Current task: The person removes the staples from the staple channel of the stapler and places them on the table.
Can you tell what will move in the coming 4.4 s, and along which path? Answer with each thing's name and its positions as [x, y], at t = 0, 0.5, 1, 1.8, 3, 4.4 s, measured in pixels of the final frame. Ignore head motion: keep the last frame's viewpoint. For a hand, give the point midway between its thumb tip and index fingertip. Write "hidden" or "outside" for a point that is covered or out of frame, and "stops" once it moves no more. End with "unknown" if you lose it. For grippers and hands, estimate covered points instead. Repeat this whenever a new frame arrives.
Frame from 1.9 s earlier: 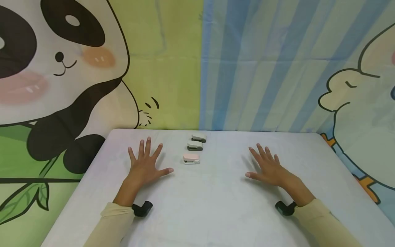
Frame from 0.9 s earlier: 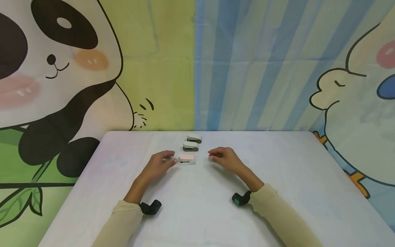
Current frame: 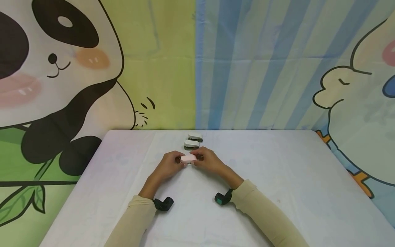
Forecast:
pink mini stapler: [188, 159] [192, 169] [200, 183] [202, 193] [196, 196] [205, 195]
left hand: [184, 161] [188, 173] [195, 186] [198, 196] [195, 198] [198, 199]
right hand: [191, 159] [194, 171] [201, 185] [204, 194] [191, 197] [213, 191]

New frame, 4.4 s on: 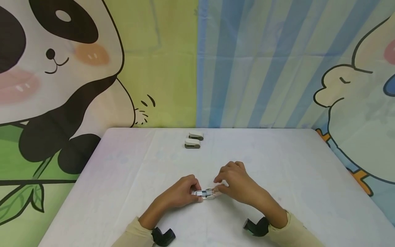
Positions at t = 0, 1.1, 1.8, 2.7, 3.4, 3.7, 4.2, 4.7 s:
pink mini stapler: [207, 193] [199, 194] [198, 194] [200, 194] [205, 194] [209, 193] stops
small silver staple strip: [200, 193] [198, 193] hidden [200, 191] [208, 184] [207, 171] [209, 157] [218, 144]
right hand: [214, 189] [201, 196] [198, 194] [202, 192] [207, 185] [208, 173] [210, 157] [217, 144]

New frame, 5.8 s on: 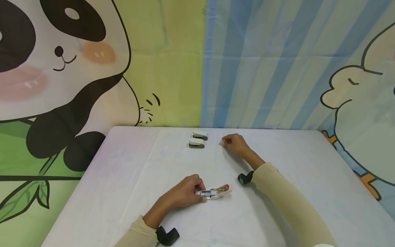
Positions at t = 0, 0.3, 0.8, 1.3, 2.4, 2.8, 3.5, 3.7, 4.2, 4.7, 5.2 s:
pink mini stapler: [214, 193] [213, 192] [214, 193] [215, 194] [225, 183] [242, 171] [257, 155] [259, 153] [261, 147] [260, 146] [258, 146]
left hand: [204, 198] [204, 198] [204, 198] [204, 198] [213, 185] [229, 171] [244, 157] [246, 154] [249, 149] [248, 149] [242, 148]
right hand: [222, 143] [222, 146] [225, 181] [226, 191] [236, 178] [252, 167] [266, 152] [268, 150] [270, 143] [269, 143] [267, 140]

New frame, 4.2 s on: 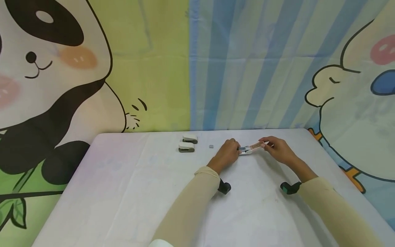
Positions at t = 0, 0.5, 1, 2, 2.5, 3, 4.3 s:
pink mini stapler: [250, 148] [249, 148] [246, 147] [241, 147] stops
left hand: [239, 151] [238, 150] [233, 149] [207, 140] [188, 141] [180, 147] [184, 156]
right hand: [259, 143] [259, 143] [256, 140] [229, 134] [208, 139] [192, 146] [191, 154]

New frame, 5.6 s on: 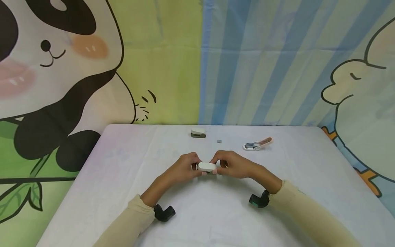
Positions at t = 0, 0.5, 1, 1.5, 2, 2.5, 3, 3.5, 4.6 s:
white and olive mini stapler: [207, 167] [210, 176] [212, 179] [212, 179] [211, 179] [211, 179] [210, 179] [212, 178] [216, 179]
left hand: [202, 172] [205, 180] [208, 183] stops
right hand: [210, 170] [214, 179] [216, 182] [211, 179] [204, 183] [203, 182] [203, 182] [206, 179] [222, 175]

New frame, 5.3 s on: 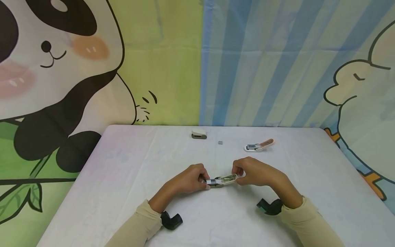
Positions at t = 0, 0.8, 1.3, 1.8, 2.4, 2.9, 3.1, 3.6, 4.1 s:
white and olive mini stapler: [220, 181] [211, 184] [210, 184] [209, 184] [207, 183] [208, 184] stops
right hand: [234, 180] [211, 183] [212, 185] [209, 186] [208, 184] [210, 184] [208, 183] [210, 183] [212, 182]

